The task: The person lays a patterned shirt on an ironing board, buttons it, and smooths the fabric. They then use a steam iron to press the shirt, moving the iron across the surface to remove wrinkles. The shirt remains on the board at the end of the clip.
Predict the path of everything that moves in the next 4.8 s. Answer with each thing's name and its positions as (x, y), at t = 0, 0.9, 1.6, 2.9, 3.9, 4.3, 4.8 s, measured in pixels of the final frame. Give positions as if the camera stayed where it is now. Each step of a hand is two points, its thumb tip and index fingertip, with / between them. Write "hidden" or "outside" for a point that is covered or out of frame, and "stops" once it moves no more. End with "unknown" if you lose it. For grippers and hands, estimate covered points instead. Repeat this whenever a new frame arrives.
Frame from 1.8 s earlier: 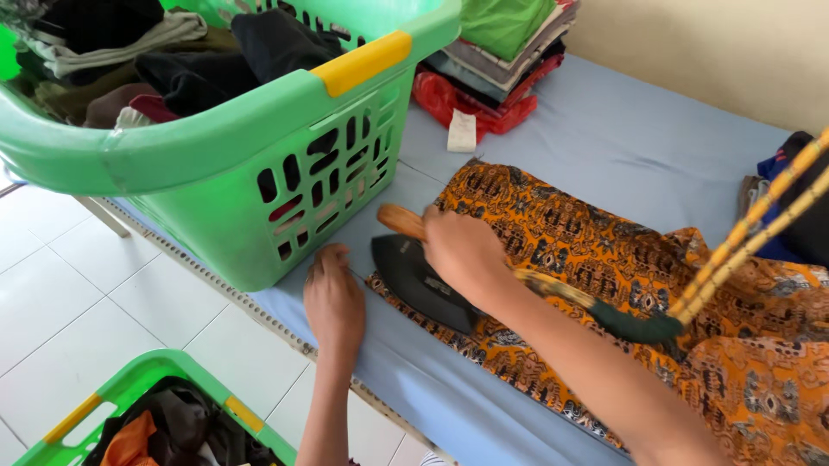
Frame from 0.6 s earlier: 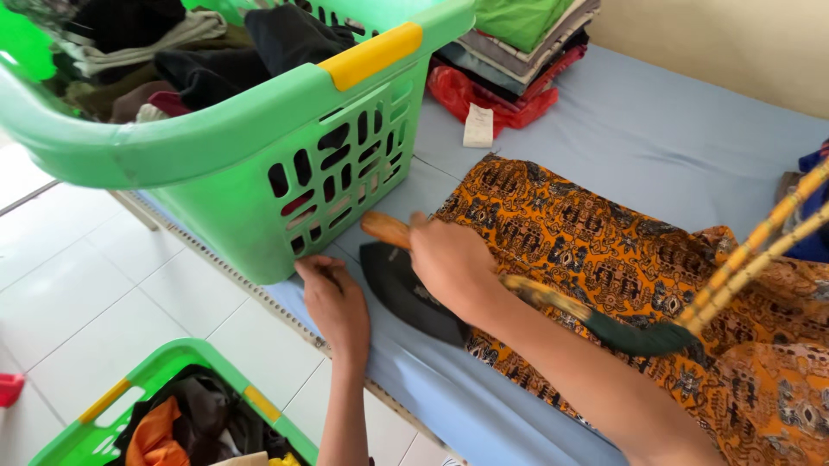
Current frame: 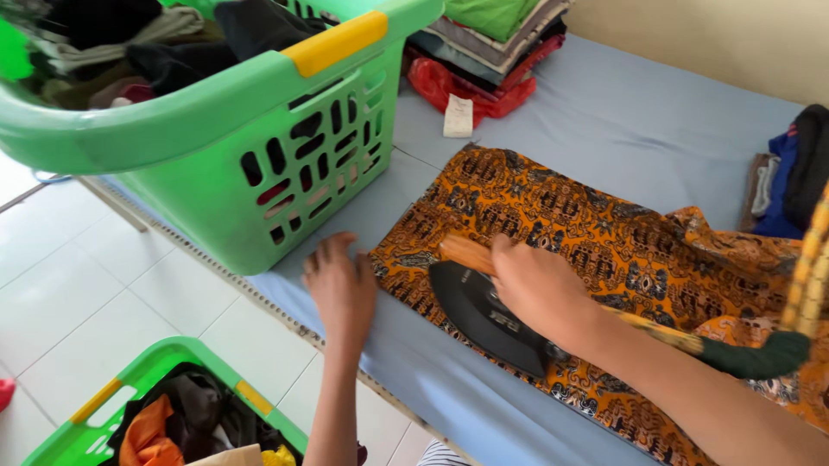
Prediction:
black steam iron with wooden handle: (492, 308) (460, 272) (489, 314) (425, 302) (553, 374) (512, 281) (546, 372)
left hand: (360, 255)/(350, 236) (380, 253)/(376, 215) (407, 268)/(407, 234) (346, 240)/(358, 231) (438, 293)/(414, 244) (434, 282)/(414, 237) (417, 269)/(408, 232)
right hand: (496, 276)/(509, 259) (466, 236)/(469, 227) (513, 288)/(517, 274) (436, 265)/(439, 253) (569, 352)/(580, 313) (533, 243)/(539, 233) (560, 338)/(567, 319)

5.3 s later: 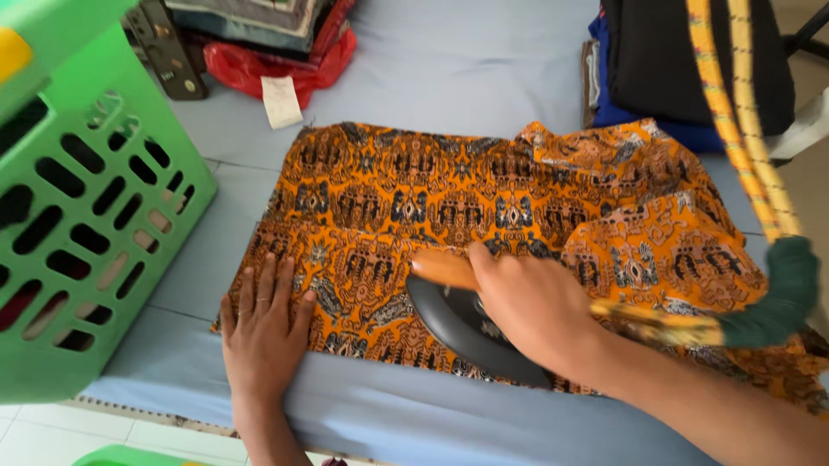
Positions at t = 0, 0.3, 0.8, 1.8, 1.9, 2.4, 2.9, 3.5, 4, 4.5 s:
black steam iron with wooden handle: (479, 321) (451, 270) (516, 337) (495, 284) (506, 303) (619, 397) (573, 312) (644, 393) (636, 369) (632, 390)
left hand: (311, 296)/(285, 258) (310, 289)/(286, 252) (307, 290)/(282, 252) (416, 313)/(407, 269) (415, 313)/(405, 269) (410, 325)/(400, 278) (400, 320)/(391, 274) (383, 321)/(377, 277) (386, 315)/(377, 271) (501, 279)/(503, 240)
right hand: (490, 291)/(482, 248) (457, 233)/(459, 217) (528, 306)/(525, 274) (503, 249)/(515, 237) (515, 269)/(523, 252) (646, 391)/(650, 329) (597, 284)/(608, 249) (687, 389)/(691, 338) (672, 351)/(681, 312) (623, 368)/(619, 305)

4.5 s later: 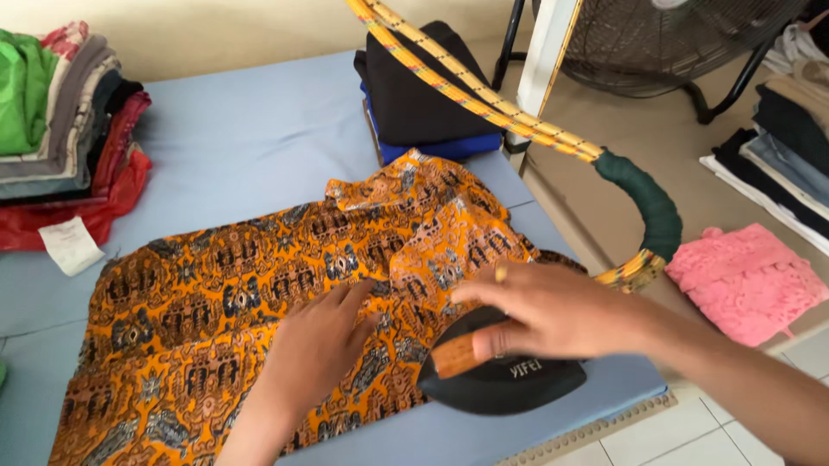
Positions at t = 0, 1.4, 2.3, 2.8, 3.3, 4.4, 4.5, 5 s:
black steam iron with wooden handle: (505, 362) (508, 357) (508, 357) (508, 357) (508, 357) (459, 322) (455, 311) (428, 268)
left hand: (370, 319)/(362, 283) (445, 255)/(427, 242) (423, 232)/(411, 228) (419, 234)/(425, 216) (401, 219)/(367, 187) (347, 246)/(347, 229) (342, 256)/(345, 228) (326, 242)/(327, 228)
right hand: (475, 351)/(459, 298) (519, 245)/(502, 239) (467, 228)/(434, 210) (468, 246)/(425, 212) (468, 240)/(454, 172) (413, 299)/(466, 281) (407, 282)/(462, 272) (380, 231)/(434, 228)

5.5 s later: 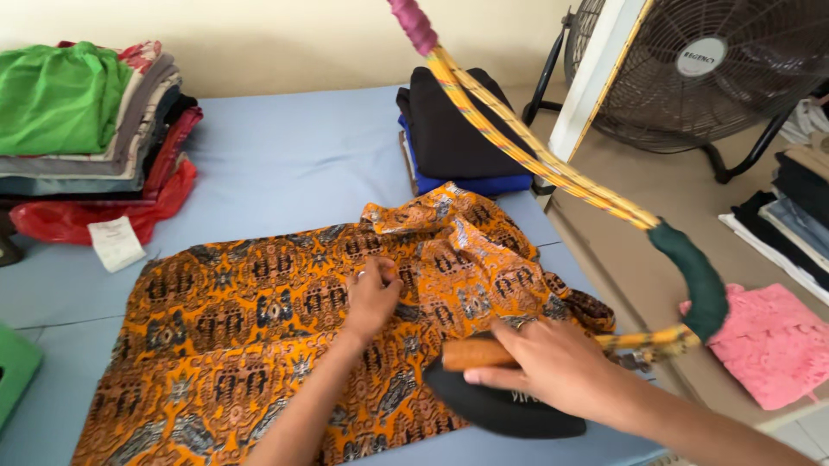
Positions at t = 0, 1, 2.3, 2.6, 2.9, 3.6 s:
black steam iron with wooden handle: (505, 388) (510, 390) (493, 376) (462, 295) (455, 278) (510, 324)
left hand: (405, 273)/(394, 255) (437, 234)/(431, 235) (398, 339)/(399, 323) (392, 366)/(392, 328) (397, 360)/(394, 326) (427, 367)/(428, 337)
right hand: (472, 377)/(503, 333) (496, 238)/(505, 215) (488, 363)/(495, 327) (449, 265)/(468, 252) (438, 242)/(458, 232) (503, 311)/(509, 285)

